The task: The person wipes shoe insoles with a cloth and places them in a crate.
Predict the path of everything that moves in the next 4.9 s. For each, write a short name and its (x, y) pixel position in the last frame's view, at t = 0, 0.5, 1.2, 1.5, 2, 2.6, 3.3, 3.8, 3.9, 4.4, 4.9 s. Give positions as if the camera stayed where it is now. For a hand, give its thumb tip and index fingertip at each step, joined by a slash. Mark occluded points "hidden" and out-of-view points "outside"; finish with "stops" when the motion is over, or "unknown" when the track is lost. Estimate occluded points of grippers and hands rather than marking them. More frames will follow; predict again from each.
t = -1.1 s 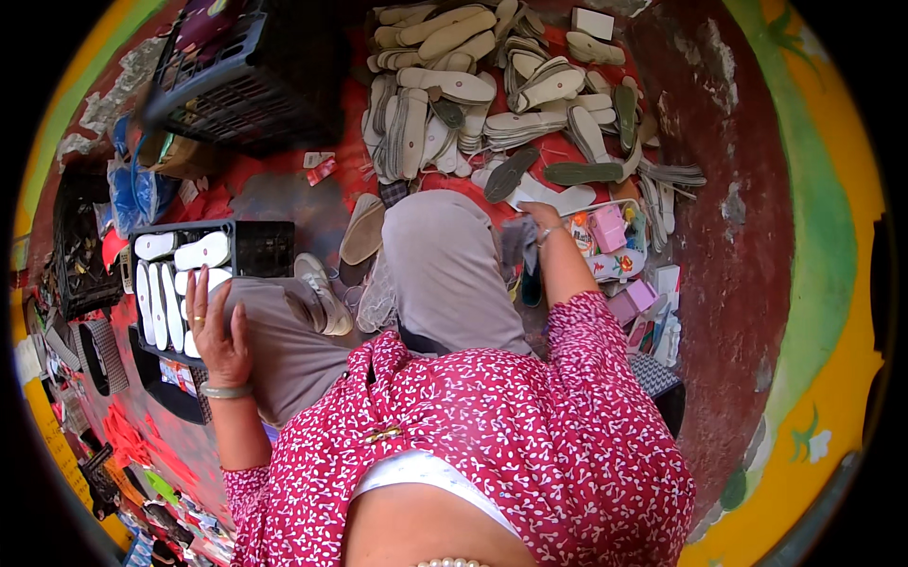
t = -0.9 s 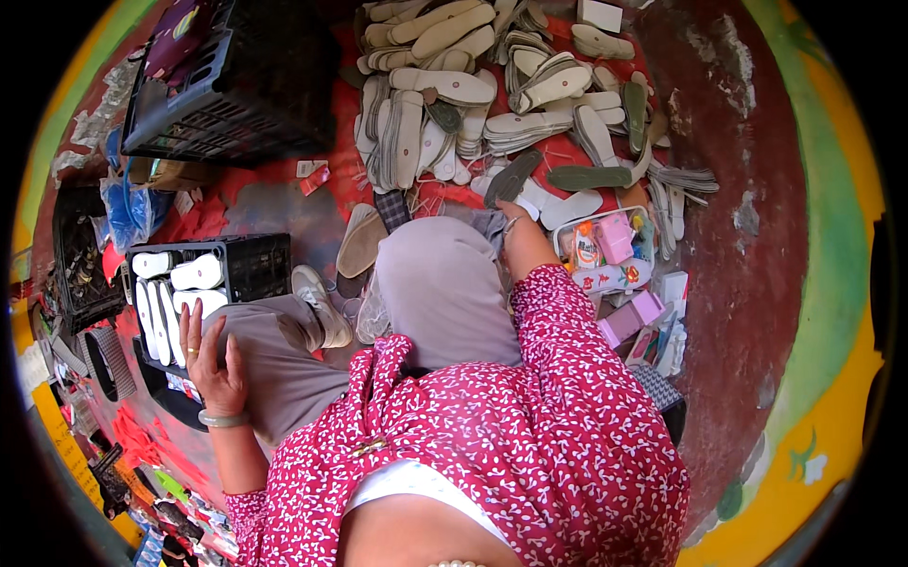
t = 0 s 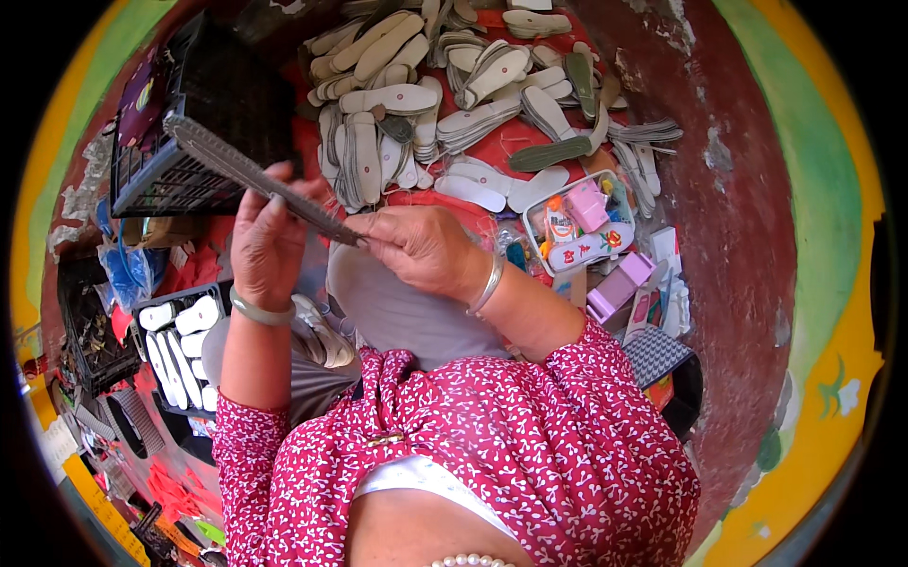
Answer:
grey wiping cloth: (514, 198) (541, 183) (500, 199) (423, 286) (231, 377) (248, 371) (285, 396) (298, 407) (298, 397) (293, 397) (315, 392)
dark grey insole with white face: (263, 181) (243, 239) (234, 234) (196, 289) (157, 335) (192, 359) (186, 391) (190, 407) (191, 400) (184, 393) (210, 367)
olive green insole with white face: (550, 153) (549, 156) (490, 120) (343, 178) (170, 362) (183, 354) hidden hidden hidden hidden (254, 382)
left hand: (273, 205)/(283, 161) (232, 251)/(232, 240) (231, 246)/(232, 226) (205, 295)/(205, 264) (179, 347)/(164, 319) (188, 345)/(187, 325) (166, 377)/(160, 343) (159, 383)/(146, 350) (161, 379)/(149, 347) (179, 365)/(167, 339) (220, 350)/(203, 330)
right hand: (374, 245)/(352, 219) (548, 154)/(540, 154) (508, 160)/(494, 147) (416, 233)/(381, 218) (162, 345)/(183, 326) (193, 347)/(197, 339) (238, 371)/(236, 363) (252, 384)/(250, 376) (250, 371)/(248, 362) (245, 369)/(245, 363) (261, 359)/(262, 354)

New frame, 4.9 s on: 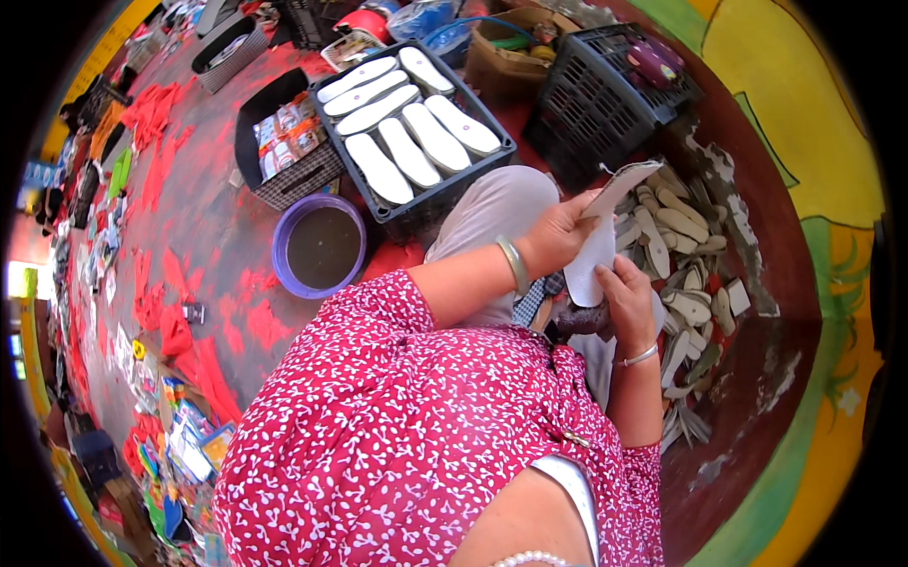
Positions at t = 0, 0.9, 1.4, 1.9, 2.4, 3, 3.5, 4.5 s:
grey wiping cloth: (582, 322) (584, 320) (580, 317) (579, 315) (580, 316) (659, 309) (720, 329) (657, 325)
dark grey insole with white face: (603, 220) (385, 141) (402, 143) stops
left hand: (600, 222)/(611, 201) (386, 142)/(384, 140) (400, 157)/(401, 155) (396, 154)/(385, 159) (402, 204)/(374, 163) (392, 205)/(373, 175) (398, 167)/(382, 150) (647, 144)/(648, 158)
right hand: (602, 266)/(592, 260) (608, 268)/(595, 268) (599, 267)/(587, 268) (598, 267)/(586, 267) (595, 268)/(583, 268) (720, 284)/(706, 270) (770, 325)/(766, 312) (653, 297)/(650, 298)

